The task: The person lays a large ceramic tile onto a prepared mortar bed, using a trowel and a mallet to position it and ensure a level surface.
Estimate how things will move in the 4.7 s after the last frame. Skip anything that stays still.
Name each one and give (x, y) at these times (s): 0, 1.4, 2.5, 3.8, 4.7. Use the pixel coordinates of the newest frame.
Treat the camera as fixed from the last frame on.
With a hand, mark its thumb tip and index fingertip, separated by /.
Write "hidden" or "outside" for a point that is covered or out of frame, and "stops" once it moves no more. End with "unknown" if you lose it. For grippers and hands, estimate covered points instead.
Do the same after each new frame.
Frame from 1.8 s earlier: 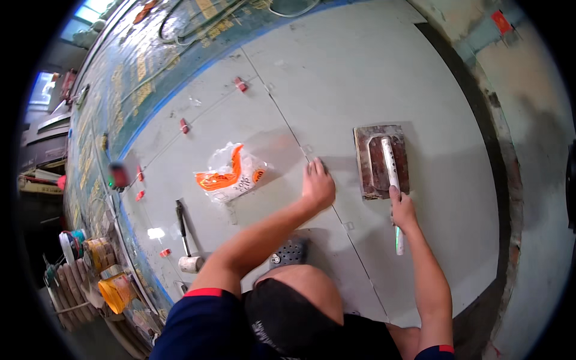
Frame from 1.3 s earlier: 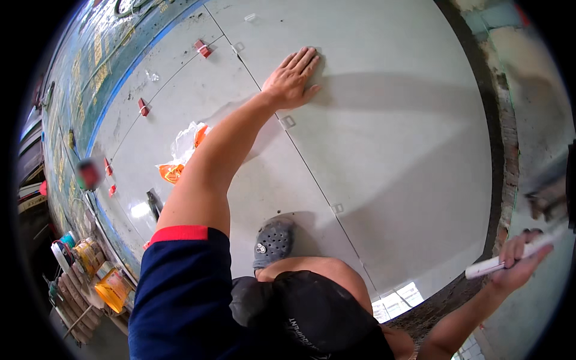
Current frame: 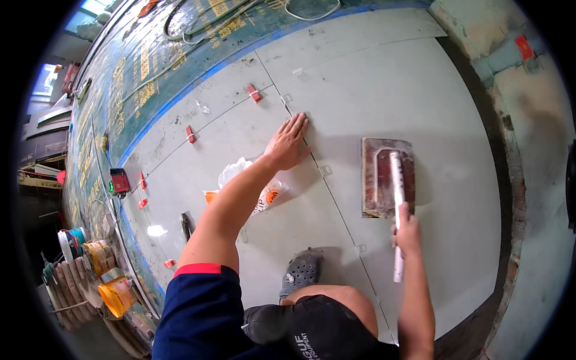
rectangular tile-beating trowel with white handle: (390, 180) (419, 63) (362, 116) (534, 223) (452, 172)
left hand: (312, 144)/(304, 118) (301, 132)/(296, 118) (307, 110)/(305, 105) (374, 53)/(361, 35) (380, 53)/(372, 40)
right hand: (405, 204)/(396, 224) (445, 86)/(430, 113) (375, 127)/(378, 147) (494, 198)/(482, 198) (462, 186)/(445, 203)

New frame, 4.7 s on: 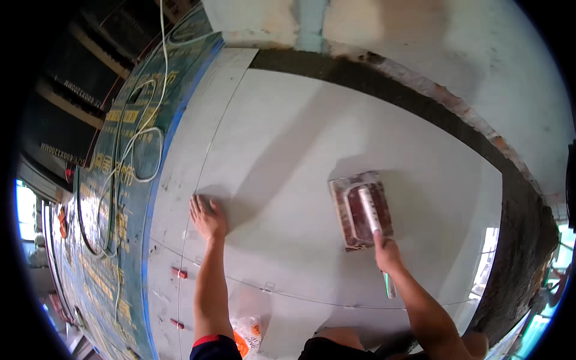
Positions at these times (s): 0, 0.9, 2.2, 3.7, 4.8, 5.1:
rectangular tile-beating trowel with white handle: (363, 211) (468, 260) (528, 249) (488, 278) stops
blue-based height gauge with upright ruler: hidden hidden (519, 341) (530, 214) (508, 173) (508, 173)
left hand: (213, 203)/(197, 196) (376, 274)/(371, 258) (474, 301)/(487, 273) (493, 241)/(492, 223) (485, 244)/(483, 224) (475, 273)/(472, 260)
right hand: (377, 229)/(377, 252) (487, 274)/(479, 290) (538, 280)/(527, 288) (527, 221)/(525, 223) (503, 205)/(508, 200) (502, 208)/(506, 205)

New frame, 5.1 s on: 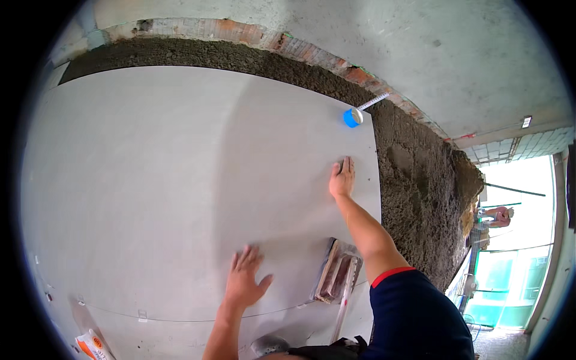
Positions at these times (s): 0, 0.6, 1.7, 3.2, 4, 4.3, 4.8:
rectangular tile-beating trowel with white handle: (338, 274) (338, 274) (338, 274) (338, 274) (338, 274) (338, 274) (331, 262)
blue-based height gauge with upright ruler: (354, 117) (354, 117) (354, 117) (349, 113) (241, 178) stops
left hand: (269, 277)/(260, 255) outside outside (295, 357)/(289, 355) (292, 359)/(285, 356) outside outside
right hand: (336, 163)/(348, 157) (345, 229)/(353, 227) (367, 264)/(368, 256) (352, 123)/(351, 114) (339, 172)/(344, 155) (367, 216)/(370, 204) (342, 288)/(340, 294)

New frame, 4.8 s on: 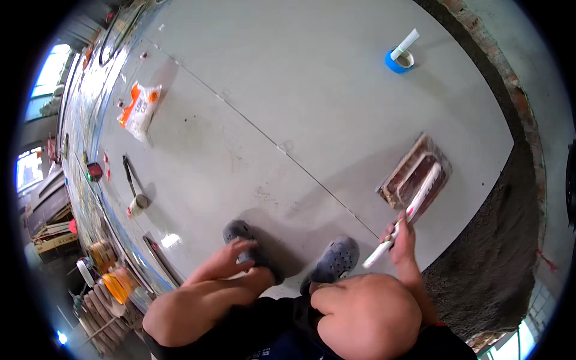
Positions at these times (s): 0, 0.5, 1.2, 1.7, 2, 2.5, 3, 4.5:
rectangular tile-beating trowel with white handle: (416, 180) (431, 164) (320, 105) (280, 63) outside (199, 25) outside (214, 29)
left hand: (247, 264)/(249, 244) (306, 209)/(312, 177) (272, 219)/(273, 186) (174, 84)/(166, 74) (165, 75)/(155, 62) (159, 49)/(156, 44) (159, 11)/(149, 12) (164, 10)/(156, 9)
right hand: (402, 213)/(394, 220) (429, 212)/(421, 221) (347, 126)/(362, 146) (288, 61)/(309, 83) outside/(233, 18) (185, 23)/(191, 37) outside/(191, 7) (193, 42)/(198, 41)

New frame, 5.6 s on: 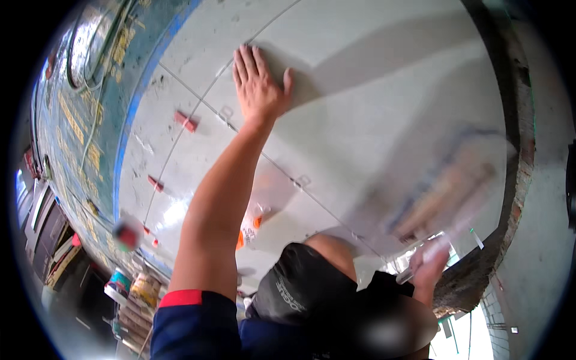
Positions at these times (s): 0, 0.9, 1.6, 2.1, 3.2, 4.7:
rectangular tile-beating trowel with white handle: (445, 191) (474, 193) (424, 166) (396, 163) (400, 126) (457, 170)
right hand: (440, 240)/(419, 242) (465, 230)/(451, 222) (446, 215)/(431, 217) (416, 206)/(412, 219) (415, 198)/(408, 211) (450, 245)/(443, 239)

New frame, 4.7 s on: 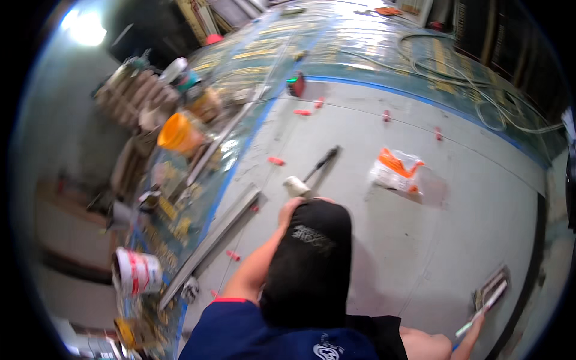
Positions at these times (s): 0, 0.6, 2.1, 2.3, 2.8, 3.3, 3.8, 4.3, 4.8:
rectangular tile-beating trowel with white handle: (491, 290) (497, 270) (507, 263) stops
white rubber mallet with black handle: (309, 175) (312, 161) (529, 253) (550, 284) (549, 229) (549, 215) (551, 222) stops
left hand: (305, 205)/(303, 200) (324, 179)/(321, 162) (520, 175)/(522, 166) (518, 175)/(521, 161) (532, 168)/(536, 157) (537, 168)/(539, 157) (544, 164)/(546, 151) stops
right hand: (487, 303)/(477, 307) (495, 288)/(489, 297) (543, 247)/(538, 255) (560, 246)/(556, 250) (562, 211)/(559, 215) (562, 196)/(560, 206) stops

